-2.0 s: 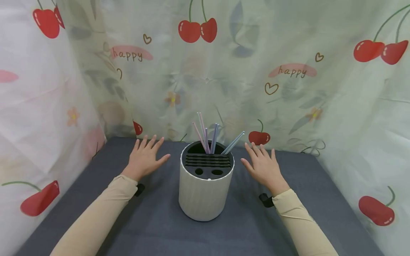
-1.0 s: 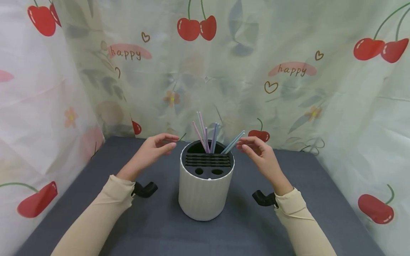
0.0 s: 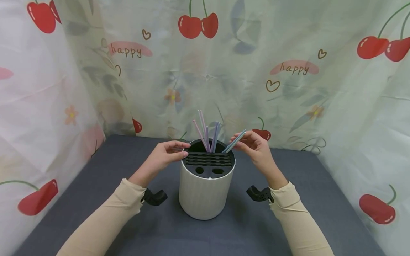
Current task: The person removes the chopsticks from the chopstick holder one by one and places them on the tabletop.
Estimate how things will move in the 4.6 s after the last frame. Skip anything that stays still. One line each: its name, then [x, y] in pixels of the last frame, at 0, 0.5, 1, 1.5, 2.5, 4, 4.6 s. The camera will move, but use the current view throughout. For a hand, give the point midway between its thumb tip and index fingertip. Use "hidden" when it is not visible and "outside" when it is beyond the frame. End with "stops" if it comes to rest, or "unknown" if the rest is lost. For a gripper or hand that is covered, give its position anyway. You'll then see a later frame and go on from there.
blue chopstick: [234, 142] [234, 141] [234, 139] [276, 105] [241, 191] stops
right hand: [234, 141] [234, 142] [236, 137] [283, 83] [238, 167] [243, 135] [232, 146]

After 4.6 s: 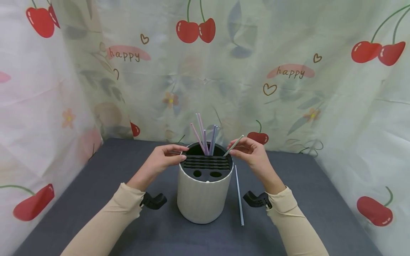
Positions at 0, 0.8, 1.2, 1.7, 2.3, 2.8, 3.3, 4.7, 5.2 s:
pale green chopstick: [234, 146] [242, 129] [271, 114] [257, 172] [250, 193] stops
blue chopstick: [215, 142] [215, 142] [215, 142] [215, 142] [215, 142] [215, 142] [215, 142] [214, 142] [225, 132]
right hand: [230, 149] [245, 125] [276, 99] [256, 148] [244, 172] [243, 173] [243, 173] [214, 143] [227, 126]

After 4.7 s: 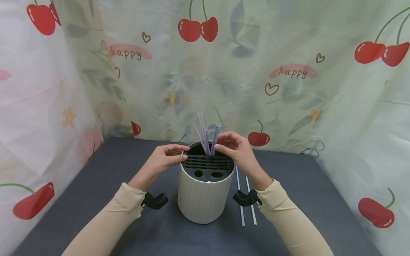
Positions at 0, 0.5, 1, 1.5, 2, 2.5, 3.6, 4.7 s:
blue chopstick: [216, 142] [227, 132] [273, 119] [248, 181] [245, 192] stops
right hand: [216, 143] [229, 126] [280, 98] [245, 154] [240, 168] [239, 171] [240, 161] [213, 142]

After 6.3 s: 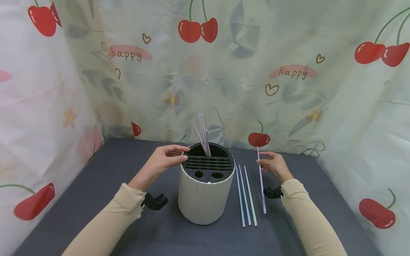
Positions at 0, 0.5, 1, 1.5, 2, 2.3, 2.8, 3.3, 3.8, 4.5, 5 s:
purple chopstick: [261, 180] [260, 194] stops
purple chopstick: [208, 143] [208, 143] [208, 143] [208, 143] [208, 143] [208, 143] [208, 143] [207, 142] [218, 134] [276, 142] [268, 187]
right hand: [256, 156] [253, 172] [252, 173] [252, 173] [252, 164] [246, 134] [213, 136] [207, 145] [220, 131] [278, 118] [260, 165]

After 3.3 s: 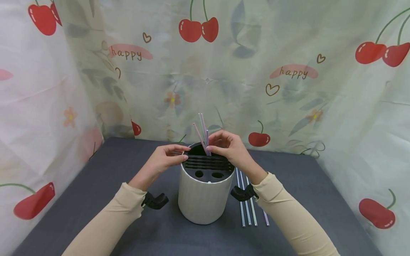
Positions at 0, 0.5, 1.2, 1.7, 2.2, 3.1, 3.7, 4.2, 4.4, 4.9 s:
purple chopstick: [208, 142] [218, 134] [276, 142] [268, 187] [265, 194] stops
right hand: [208, 144] [220, 131] [279, 118] [260, 164] [257, 173] [256, 173] [254, 136] [221, 104] [210, 112] [204, 127]

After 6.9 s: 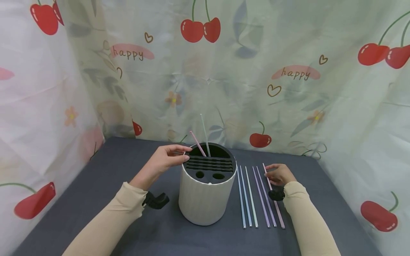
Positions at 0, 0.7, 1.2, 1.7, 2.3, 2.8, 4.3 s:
pink chopstick: [274, 196] [272, 198] [272, 198] [275, 207] stops
pale green chopstick: [206, 135] [206, 135] [206, 135] [206, 135] [206, 135] [205, 135] [260, 183]
right hand: [264, 170] [261, 174] [261, 173] [253, 122] [210, 115] [203, 129] [255, 159]

